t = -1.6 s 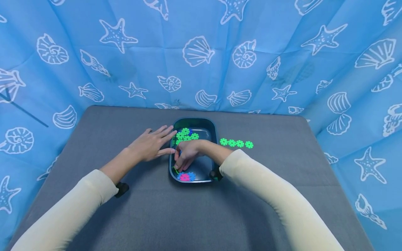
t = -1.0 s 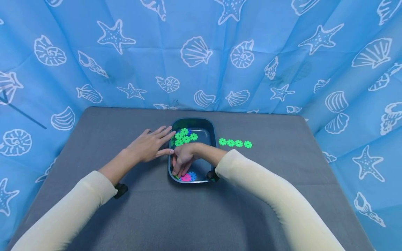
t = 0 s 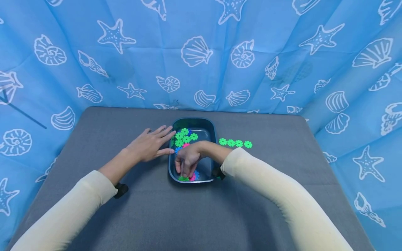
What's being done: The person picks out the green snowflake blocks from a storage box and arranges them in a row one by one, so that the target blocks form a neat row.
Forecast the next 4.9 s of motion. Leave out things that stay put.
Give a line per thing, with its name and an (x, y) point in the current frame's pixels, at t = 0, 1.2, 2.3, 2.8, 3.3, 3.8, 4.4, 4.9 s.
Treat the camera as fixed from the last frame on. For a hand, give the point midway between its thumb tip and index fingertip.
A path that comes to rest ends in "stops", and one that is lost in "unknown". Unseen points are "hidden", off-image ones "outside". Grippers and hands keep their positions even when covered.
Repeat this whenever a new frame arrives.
green snowflake block: (183, 179) (222, 148) (260, 145) (257, 145) stops
right hand: (185, 174) (225, 142) (268, 143) (265, 144) (261, 136) (226, 119) (192, 128) (185, 137)

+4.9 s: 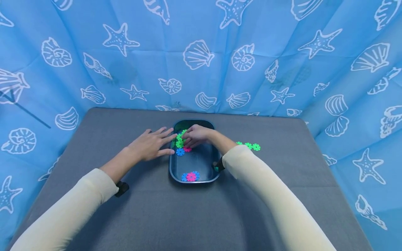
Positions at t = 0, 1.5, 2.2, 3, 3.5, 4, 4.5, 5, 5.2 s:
green snowflake block: (180, 144) (178, 147) (197, 142) (245, 140) (264, 144) (265, 146) stops
right hand: (186, 138) (185, 143) (204, 138) (253, 137) (271, 143) (273, 146) (273, 145) (254, 120) (238, 115)

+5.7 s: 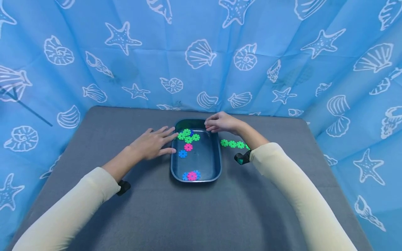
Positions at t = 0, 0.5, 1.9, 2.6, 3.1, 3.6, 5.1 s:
green snowflake block: (188, 139) (188, 139) (182, 142) (177, 143) (177, 143) (182, 145) (265, 138)
right hand: (210, 122) (202, 129) (189, 133) (182, 141) (182, 142) (189, 143) (272, 138)

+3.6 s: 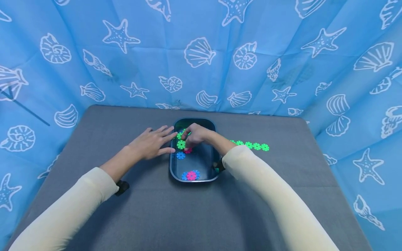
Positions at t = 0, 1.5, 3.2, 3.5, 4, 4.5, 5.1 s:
green snowflake block: (181, 144) (265, 138) (273, 148) stops
green snowflake block: (195, 137) (195, 137) (195, 137) (195, 137) (195, 137) (195, 137) (183, 143)
right hand: (188, 143) (272, 137) (261, 123) (237, 115) (206, 125) (197, 131) (189, 138)

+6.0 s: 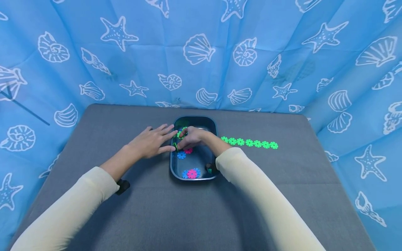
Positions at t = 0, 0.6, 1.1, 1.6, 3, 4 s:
green snowflake block: (175, 146) (175, 146) (179, 146) (189, 140) (283, 142) (282, 146)
right hand: (182, 143) (181, 143) (185, 142) (195, 134) (290, 139) (292, 137)

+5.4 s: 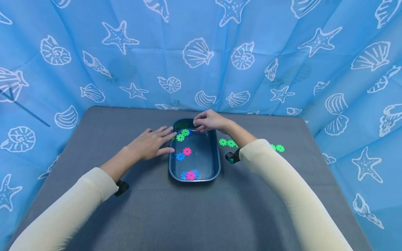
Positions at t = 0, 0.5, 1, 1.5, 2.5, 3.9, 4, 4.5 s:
green snowflake block: (180, 137) (180, 137) (179, 136) (179, 134) (176, 134) (194, 130) (200, 133) (246, 127)
right hand: (198, 122) (187, 129) (187, 133) (186, 134) (180, 136) (202, 132) (208, 133) (254, 127)

